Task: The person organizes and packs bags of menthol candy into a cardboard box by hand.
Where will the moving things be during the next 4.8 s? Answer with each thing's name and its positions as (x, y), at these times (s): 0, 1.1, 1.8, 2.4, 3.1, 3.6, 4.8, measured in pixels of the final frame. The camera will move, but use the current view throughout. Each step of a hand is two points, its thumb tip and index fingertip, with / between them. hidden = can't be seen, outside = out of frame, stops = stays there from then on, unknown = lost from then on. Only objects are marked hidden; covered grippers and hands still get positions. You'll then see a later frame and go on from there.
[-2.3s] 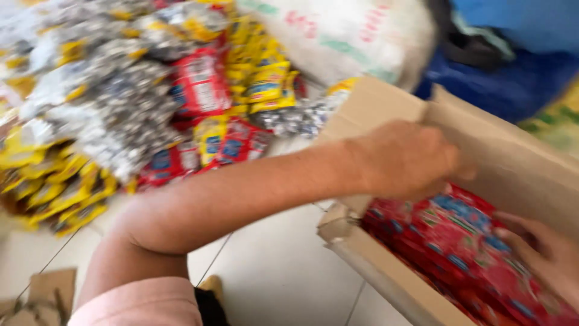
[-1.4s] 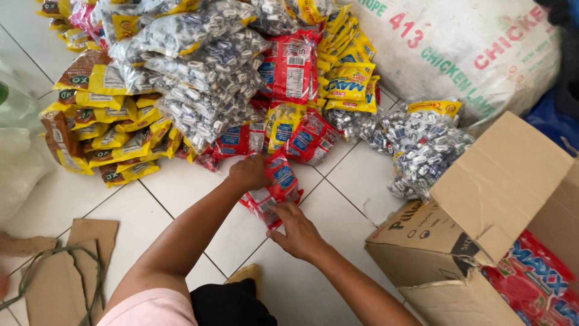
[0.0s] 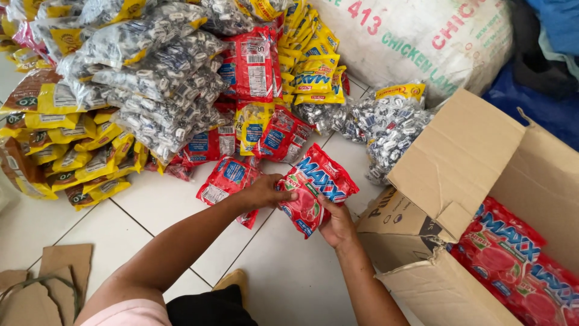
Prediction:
red MAXX cherry candy bag: (314, 190) (321, 177) (289, 188) (333, 143) outside (564, 256) (544, 263)
left hand: (297, 196)/(292, 189) (289, 171)/(279, 181) (283, 151)/(279, 154) (287, 183)/(303, 147) outside (511, 257)/(493, 228) (500, 248)/(514, 239)
right hand: (321, 195)/(318, 184) (327, 189)/(334, 175) (297, 201)/(301, 189) (346, 197)/(357, 159) outside (542, 276)/(531, 262) (526, 276)/(534, 284)

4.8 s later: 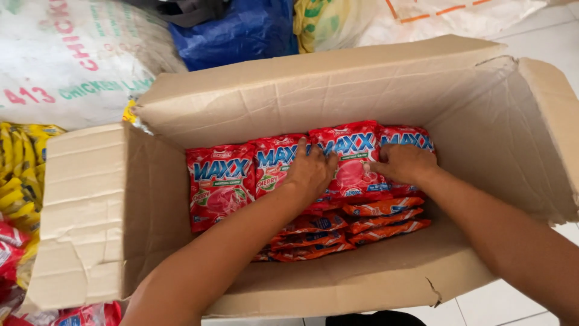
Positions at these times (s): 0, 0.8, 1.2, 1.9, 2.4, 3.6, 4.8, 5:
red MAXX cherry candy bag: (348, 161) (335, 182) stops
red MAXX cherry candy bag: outside outside outside (122, 317) (131, 312) (161, 294) (153, 285) (146, 297)
left hand: (325, 171)/(330, 151) (106, 227)/(92, 206) outside outside outside outside/(130, 311) outside/(105, 314) outside/(94, 316)

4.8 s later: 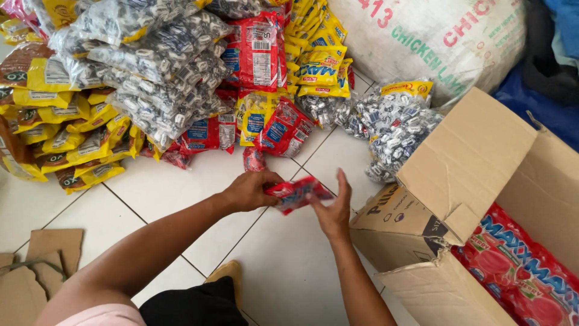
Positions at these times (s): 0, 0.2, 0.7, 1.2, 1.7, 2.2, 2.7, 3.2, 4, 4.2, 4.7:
red MAXX cherry candy bag: (297, 194) (292, 197) (302, 174) (365, 154) outside outside (554, 310) (553, 324) hidden hidden hidden
small clear bundle of red candies: (254, 160) (254, 160) (254, 160) (254, 160) (254, 160) (254, 160) (254, 160) (254, 160) (254, 160) (254, 160) (274, 210)
left hand: (278, 201)/(281, 184) (283, 200)/(286, 181) (283, 181)/(288, 166) (324, 162)/(329, 133) (576, 249)/outside (575, 314)/(565, 270) (548, 314)/(559, 280) (562, 318)/(556, 312) (323, 127)/(325, 115) (267, 164)/(264, 152) (270, 203)/(268, 189)
right hand: (311, 194)/(337, 172) (299, 206)/(306, 183) (313, 189)/(317, 174) (361, 191)/(380, 158) outside outside outside outside (495, 289)/(491, 268) (364, 270)/(359, 245) (281, 157)/(279, 139)

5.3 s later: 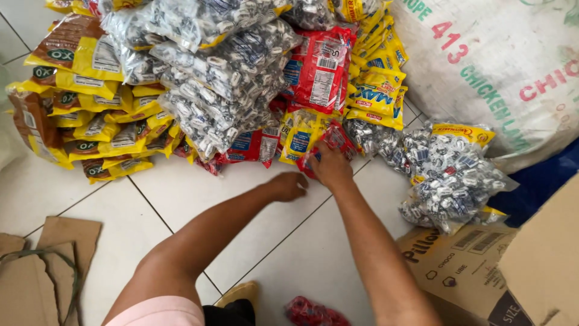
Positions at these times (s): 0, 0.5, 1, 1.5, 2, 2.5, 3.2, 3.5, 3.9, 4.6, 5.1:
red MAXX cherry candy bag: (327, 147) (337, 173) (333, 206) (338, 204) (353, 219) (359, 184) outside outside outside outside outside
left hand: (305, 196)/(305, 189) (300, 196)/(298, 191) (325, 197)/(315, 187) (328, 201)/(312, 171) (332, 218)/(334, 200) (347, 185)/(346, 175) outside outside outside outside outside
right hand: (306, 158)/(316, 142) (340, 194)/(341, 188) (353, 216)/(361, 200) (353, 222)/(359, 211) (378, 219)/(386, 205) (359, 219)/(361, 203) outside outside outside outside outside

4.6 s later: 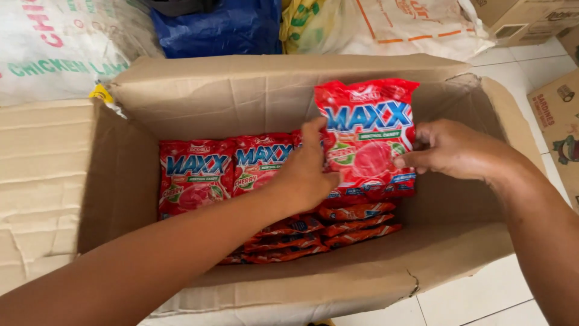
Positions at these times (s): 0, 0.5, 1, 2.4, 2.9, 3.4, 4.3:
red MAXX cherry candy bag: (367, 138) (391, 145) (397, 140) hidden hidden hidden hidden
left hand: (337, 175)/(319, 119) (375, 170)/(360, 129) (371, 160)/(383, 135) outside outside unknown
right hand: (393, 161)/(400, 159) (413, 164)/(427, 133) (402, 162)/(396, 124) unknown

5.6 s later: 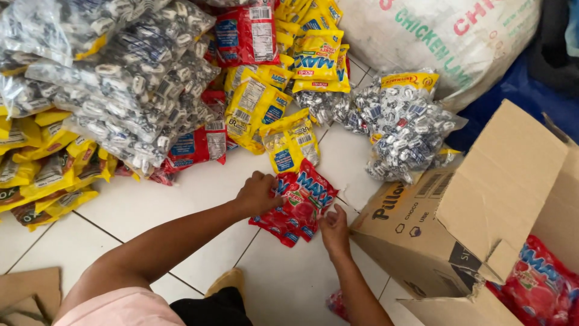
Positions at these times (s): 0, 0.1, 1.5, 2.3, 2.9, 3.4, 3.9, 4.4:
red MAXX cherry candy bag: (306, 199) (307, 200) (311, 206) (309, 200) (307, 180) (354, 171) outside outside
red MAXX cherry candy bag: (275, 216) (276, 216) (286, 230) (286, 230) (286, 230) (286, 230) (286, 230) hidden
left hand: (283, 202)/(275, 188) (285, 204)/(280, 184) (305, 207)/(305, 187) (302, 201)/(301, 182) (291, 206)/(285, 170) (310, 193)/(307, 152) outside (542, 280)/(528, 242)
right hand: (318, 215)/(334, 205) (317, 215)/(334, 208) (328, 214)/(317, 199) (311, 213)/(313, 197) (307, 198)/(312, 188) (343, 206)/(348, 182) outside outside/(570, 280)

